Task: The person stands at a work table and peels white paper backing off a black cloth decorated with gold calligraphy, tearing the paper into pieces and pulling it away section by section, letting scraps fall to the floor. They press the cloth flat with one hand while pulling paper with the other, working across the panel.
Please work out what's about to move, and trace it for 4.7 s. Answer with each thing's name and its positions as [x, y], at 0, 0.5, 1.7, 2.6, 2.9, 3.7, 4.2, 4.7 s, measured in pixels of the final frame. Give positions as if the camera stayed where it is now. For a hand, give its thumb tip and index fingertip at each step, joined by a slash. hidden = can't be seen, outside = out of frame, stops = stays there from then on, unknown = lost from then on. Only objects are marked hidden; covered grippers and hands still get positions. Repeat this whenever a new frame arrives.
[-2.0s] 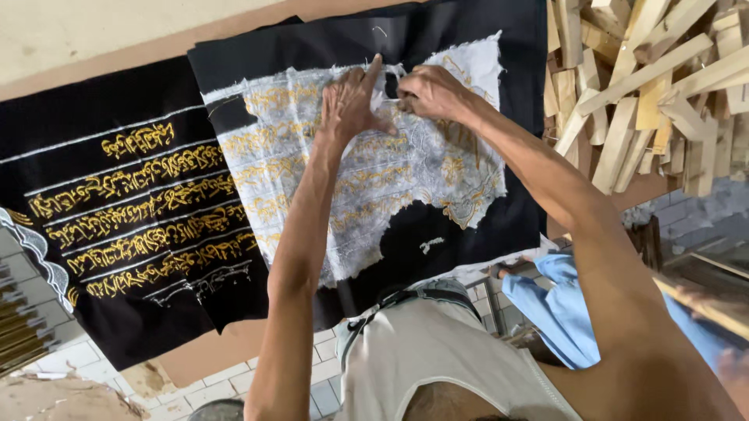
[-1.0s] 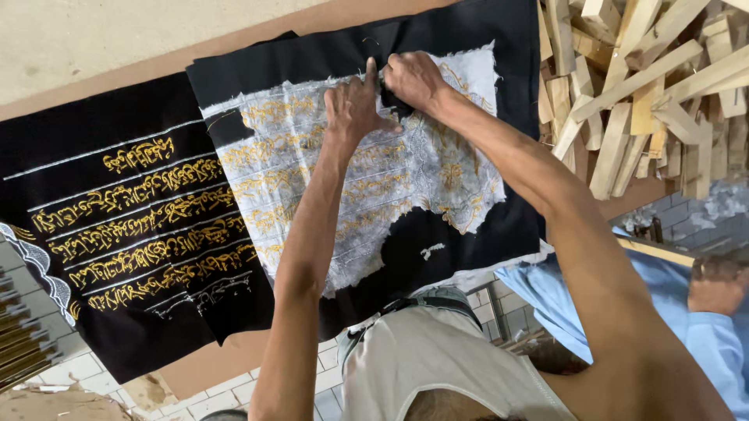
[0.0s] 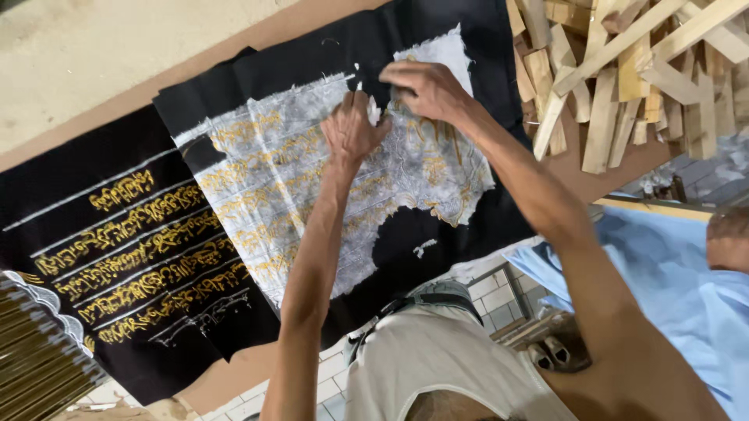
wad of torn white paper scraps: hidden hidden hidden hidden [462, 83] [490, 134] [473, 173] [471, 250]
left hand: [384, 118]/[363, 106] [393, 120]/[366, 105] [401, 80]/[398, 41] [421, 98]/[393, 45] [420, 96]/[391, 48] [447, 52]/[454, 17] [465, 90]/[474, 63] [486, 229]/[488, 220]
right hand: [408, 90]/[390, 80] [408, 54]/[415, 58] [411, 66]/[407, 53] [445, 57]/[452, 45] [467, 63]/[478, 61] [496, 124]/[505, 120] [471, 149]/[476, 155] [480, 233]/[465, 225]

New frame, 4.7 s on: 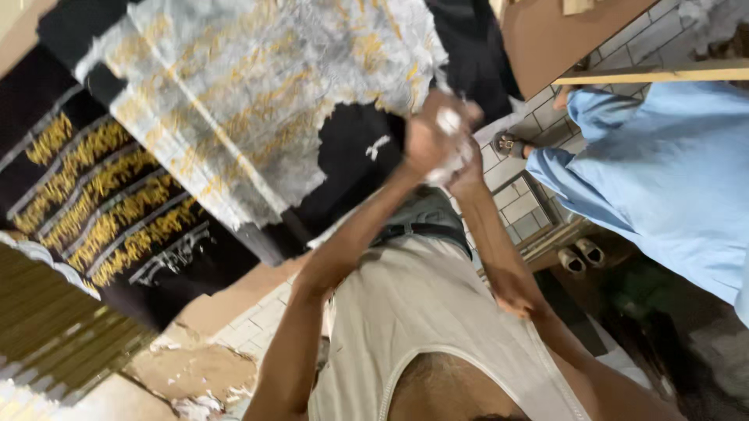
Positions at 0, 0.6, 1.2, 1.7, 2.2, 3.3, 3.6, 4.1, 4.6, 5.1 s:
wad of torn white paper scraps: [448, 143] [403, 160] [389, 158] [390, 163] [392, 156] [403, 116] [370, 131] [365, 132] [363, 122] [348, 131]
left hand: [452, 111]/[454, 99] [407, 141]/[401, 129] [399, 126]/[396, 103] [398, 127]/[396, 106] [399, 127]/[397, 106] [374, 155]/[343, 128] [338, 151]/[305, 145] [275, 144]/[276, 149] [286, 116]/[283, 116] [281, 178]/[278, 166]
right hand: [461, 124]/[445, 119] [448, 120]/[404, 131] [425, 80]/[431, 78] [428, 81]/[428, 72] [429, 50]/[432, 24] [396, 98]/[394, 99] [361, 124]/[366, 119] [359, 127]/[365, 121] [357, 124]/[360, 117] [348, 132]/[339, 128]

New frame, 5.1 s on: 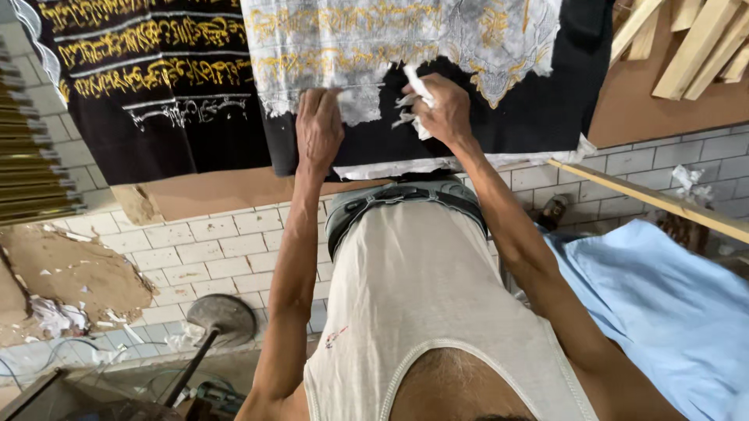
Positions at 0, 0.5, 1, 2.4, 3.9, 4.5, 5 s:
black cloth with gold calligraphy: [419, 41] [419, 41] [419, 41] [419, 41] [419, 41] outside outside
wad of torn white paper scraps: [417, 101] [408, 111] [451, 138] hidden hidden hidden hidden
left hand: [334, 105]/[339, 91] [333, 112]/[340, 101] [460, 162]/[456, 106] [487, 154]/[504, 110] [575, 94]/[556, 84] [535, 1]/outside outside
right hand: [416, 101]/[410, 93] [411, 105]/[406, 99] [468, 111]/[447, 98] [553, 197]/[563, 184] [567, 118]/[584, 108] [498, 92]/[497, 81] [513, 89]/[530, 72]

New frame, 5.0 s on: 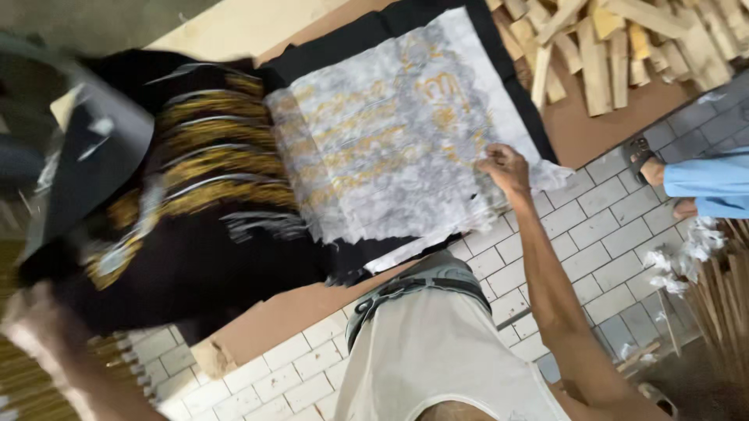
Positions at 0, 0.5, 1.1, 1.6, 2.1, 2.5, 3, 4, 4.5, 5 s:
black cloth with gold calligraphy: [158, 187] [205, 231] stops
crumpled piece of white backing paper: hidden hidden hidden hidden hidden hidden hidden hidden [413, 223] [437, 201]
right hand: [478, 162]/[485, 146] [440, 187]/[444, 157] [389, 247]/[374, 227] [376, 237]/[367, 232] [359, 236]/[358, 234] [348, 243]/[348, 237] [395, 198]/[395, 197] [379, 237]/[374, 231] [411, 216]/[412, 203] [439, 192]/[432, 188]

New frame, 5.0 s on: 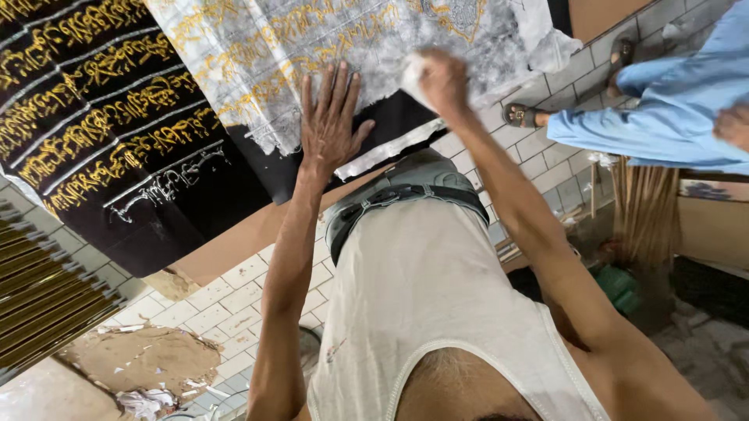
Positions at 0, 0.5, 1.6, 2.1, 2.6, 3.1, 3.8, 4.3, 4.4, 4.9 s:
crumpled piece of white backing paper: [414, 77] [396, 92] [449, 59] [570, 18] [542, 30] [509, 17] [527, 4] [549, 30] [543, 22] [510, 30]
left hand: [372, 123]/[355, 75] [403, 104]/[385, 48] [439, 100]/[430, 45] [438, 100]/[430, 44] [503, 72]/[510, 23] [504, 43]/[502, 14] [517, 64]/outside [498, 53]/outside [494, 39]/outside [507, 65]/[506, 0]
right hand: [417, 65]/[409, 59] [416, 91]/[412, 78] [476, 44]/[473, 40] outside [569, 2]/outside [511, 36]/outside [541, 13]/outside [579, 20]/[573, 2] [569, 15]/[565, 2] [522, 12]/[522, 31]

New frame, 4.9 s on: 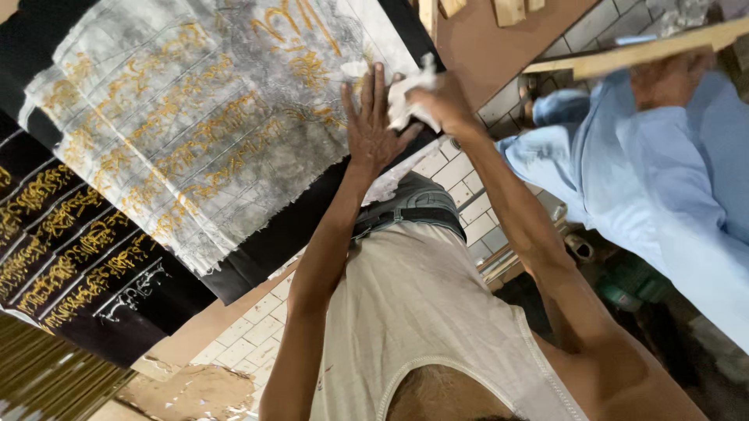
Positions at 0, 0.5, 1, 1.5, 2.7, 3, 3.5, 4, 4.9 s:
crumpled piece of white backing paper: [410, 96] [397, 66] hidden hidden hidden hidden hidden hidden hidden
long strip of white backing paper: [380, 29] [380, 29] [380, 29] outside outside [337, 41] [323, 0] [334, 39] [368, 165]
left hand: [417, 127]/[395, 74] [413, 120]/[370, 52] outside outside outside outside outside [360, 1]/outside unknown
right hand: [414, 81]/[424, 92] [407, 72]/[401, 66] outside outside outside [353, 7]/[357, 7] [371, 21]/[378, 24] [381, 49]/[390, 38] [411, 120]/[409, 100]

